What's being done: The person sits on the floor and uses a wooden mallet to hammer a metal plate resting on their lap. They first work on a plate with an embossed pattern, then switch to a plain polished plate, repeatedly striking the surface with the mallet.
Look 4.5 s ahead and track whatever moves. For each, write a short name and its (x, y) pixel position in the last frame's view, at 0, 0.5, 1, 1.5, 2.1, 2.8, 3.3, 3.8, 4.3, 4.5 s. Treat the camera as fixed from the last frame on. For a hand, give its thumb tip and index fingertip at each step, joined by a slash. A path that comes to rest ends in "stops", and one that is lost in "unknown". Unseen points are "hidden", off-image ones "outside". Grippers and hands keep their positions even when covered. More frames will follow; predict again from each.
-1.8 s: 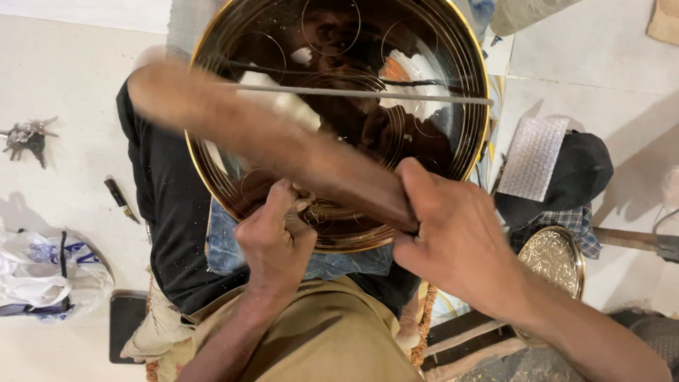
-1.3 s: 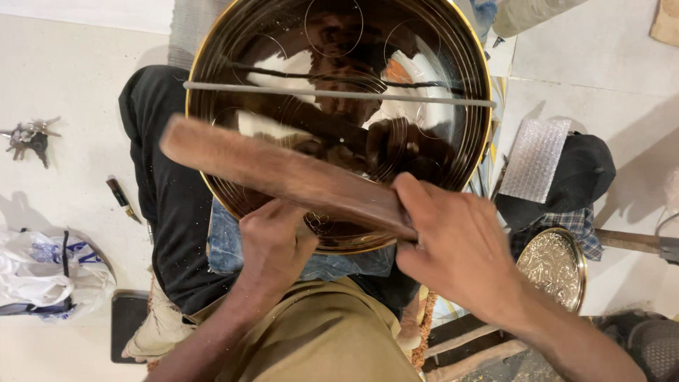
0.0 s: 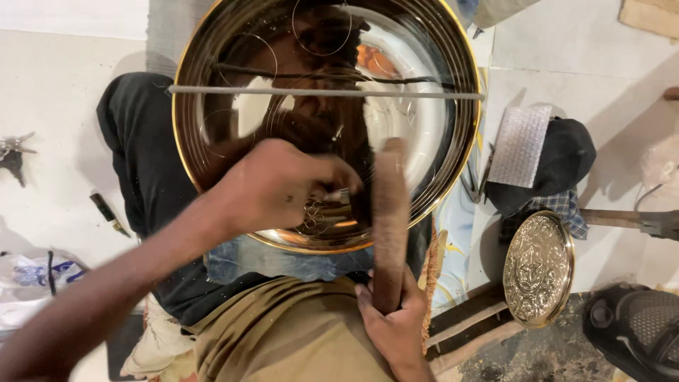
wooden mallet stick: (389, 228) (380, 192) (343, 188) (306, 138) (277, 190) (313, 170) (373, 177) (369, 218) (376, 167) (355, 146)
small metal engraving chisel: (342, 193) (339, 189) (315, 205) (303, 197) (281, 220) (304, 208) (343, 212) (336, 189) (304, 189) (307, 193)
left hand: (302, 191)/(351, 187) (298, 209)/(333, 178) (294, 212)/(325, 183) (282, 220)/(296, 187) (278, 218)/(283, 203) (288, 222)/(306, 191) (294, 226)/(330, 207) (307, 212)/(348, 200) (280, 213)/(300, 174) (278, 216)/(302, 179)
right hand: (362, 287)/(378, 274) (366, 268)/(386, 255) (400, 254)/(412, 228) (407, 233)/(415, 200) (390, 220)/(376, 167) (410, 245)/(415, 210) (384, 260)/(397, 238) (359, 281)/(375, 273) (366, 251)/(386, 238) (386, 230)/(402, 211)

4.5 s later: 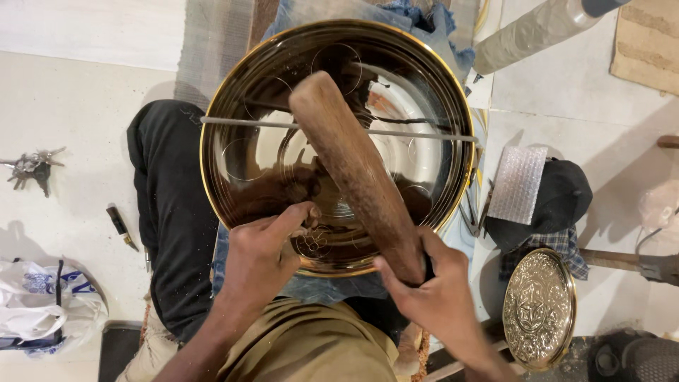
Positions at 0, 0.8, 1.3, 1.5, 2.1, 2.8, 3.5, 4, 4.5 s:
wooden mallet stick: (359, 178) (280, 206) (264, 206) (261, 201) (265, 213) (267, 199) (440, 241) (365, 265) (352, 210)
small metal engraving chisel: (311, 220) (291, 238) (284, 244) (293, 244) (292, 247) (302, 243) (348, 256) (332, 264) (299, 234)
left hand: (282, 241)/(307, 206) (281, 251)/(285, 216) (281, 239)/(275, 216) (294, 250)/(287, 225) (290, 253)/(285, 234) (300, 262)/(300, 236) (303, 254)/(344, 247) (324, 262)/(336, 262) (285, 251)/(288, 220)
right hand: (384, 260)/(401, 242) (382, 252)/(377, 201) (382, 256)/(372, 203) (386, 263)/(377, 214) (391, 248)/(384, 209) (388, 261)/(385, 216) (387, 296)/(402, 284) (363, 314)/(380, 306) (362, 285)/(384, 274)

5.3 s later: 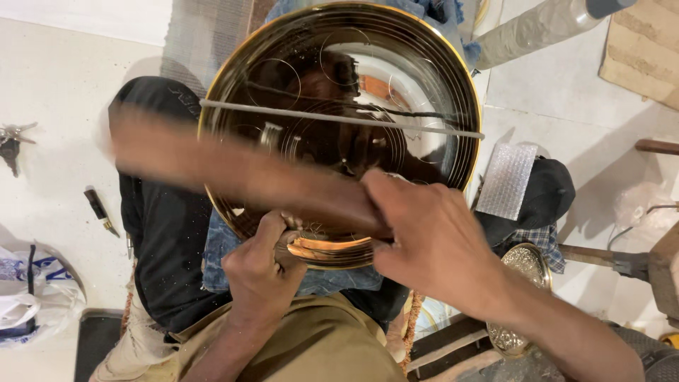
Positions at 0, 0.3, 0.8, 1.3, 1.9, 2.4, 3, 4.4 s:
wooden mallet stick: (250, 176) (233, 150) (422, 202) (379, 259) (405, 309) (367, 259) (396, 226) (296, 201)
small metal engraving chisel: (291, 225) (292, 221) (314, 225) (348, 251) (346, 267) (342, 253) (292, 225) (293, 234)
left hand: (296, 244)/(289, 215) (295, 242)/(286, 226) (302, 239)/(320, 211) (306, 241)/(354, 242) (319, 253)/(351, 267) (316, 247)/(351, 251) (310, 224)/(314, 198) (283, 233)/(293, 222)
right hand: (385, 242)/(389, 200) (385, 248)/(387, 207) (354, 281)/(372, 268) (358, 304)/(377, 305) (369, 305)/(382, 303) (363, 303)/(377, 297) (355, 284)/(372, 269) (397, 249)/(399, 210)

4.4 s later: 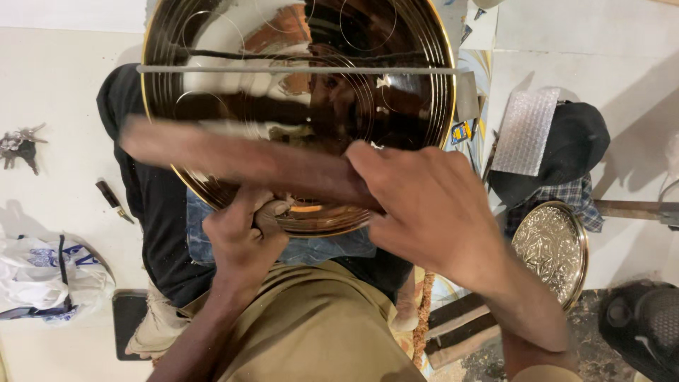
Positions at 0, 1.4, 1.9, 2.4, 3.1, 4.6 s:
wooden mallet stick: (255, 164) (406, 208) (353, 241) (364, 281) (386, 234) (351, 177)
small metal engraving chisel: (276, 204) (326, 215) (304, 228) (318, 245) (339, 217) (286, 201)
left hand: (267, 204)/(273, 192) (300, 223)/(334, 212) (295, 229)/(322, 232) (296, 234)/(319, 227) (299, 211)/(347, 212) (271, 218)/(287, 184)
right hand: (374, 208)/(369, 164) (369, 276)/(385, 262) (370, 275)/(391, 264) (363, 285)/(385, 266) (359, 274)/(374, 271) (367, 257)/(380, 241)

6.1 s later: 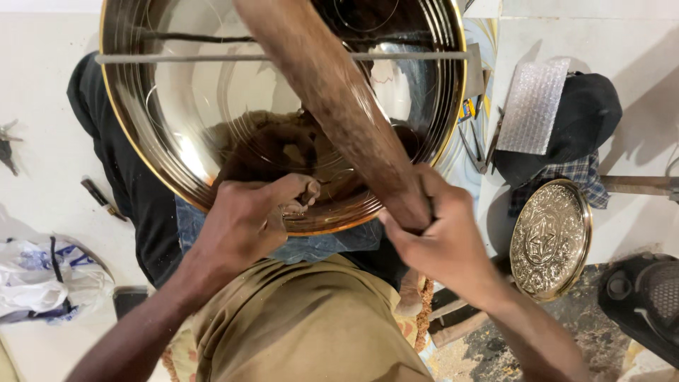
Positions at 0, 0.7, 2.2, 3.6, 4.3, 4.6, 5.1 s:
wooden mallet stick: (334, 101) (301, 113) (378, 234) (408, 242) (332, 178) (302, 153) (219, 105)
small metal engraving chisel: (307, 195) (299, 190) (328, 233) (337, 218) (303, 202) (288, 190) (283, 189)
left hand: (278, 224)/(309, 184) (270, 209)/(301, 179) (292, 223)/(327, 231) (294, 202)/(323, 207) (281, 222)/(312, 187) (273, 206)/(282, 179) (270, 198)/(274, 181)
right hand: (387, 217)/(398, 191) (402, 228)/(415, 199) (363, 266)/(378, 253) (376, 265)/(390, 257) (394, 245)/(403, 225) (408, 232)/(410, 195) (374, 211)/(372, 168)

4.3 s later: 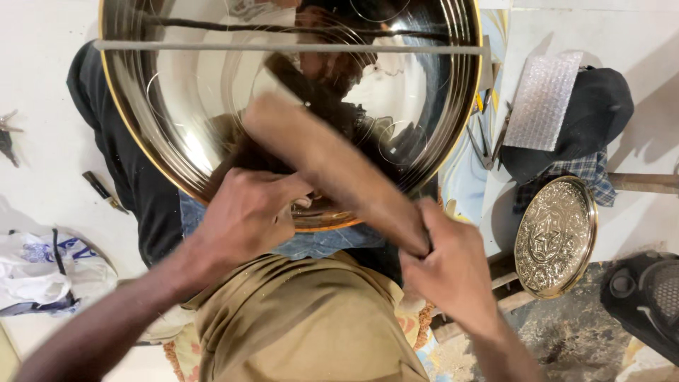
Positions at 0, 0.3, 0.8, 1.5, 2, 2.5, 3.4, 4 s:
wooden mallet stick: (337, 173) (307, 147) (223, 96) (257, 137) (328, 152) (365, 170) (447, 223) (364, 173)
small metal engraving chisel: (308, 197) (293, 184) (287, 184) (303, 191) (319, 204) (336, 209) (351, 215) (326, 197)
left hand: (285, 217)/(316, 182) (277, 201)/(286, 174) (274, 193)/(279, 176) (285, 213)/(299, 179) (285, 217)/(321, 190) (286, 221)/(342, 196) (306, 191)/(358, 200) (307, 208)/(340, 181)
right hand: (400, 242)/(409, 222) (414, 229)/(417, 191) (381, 207)/(380, 164) (400, 208)/(402, 174) (411, 247)/(423, 216) (388, 252)/(398, 228) (386, 273)/(403, 270) (405, 255)/(416, 234)

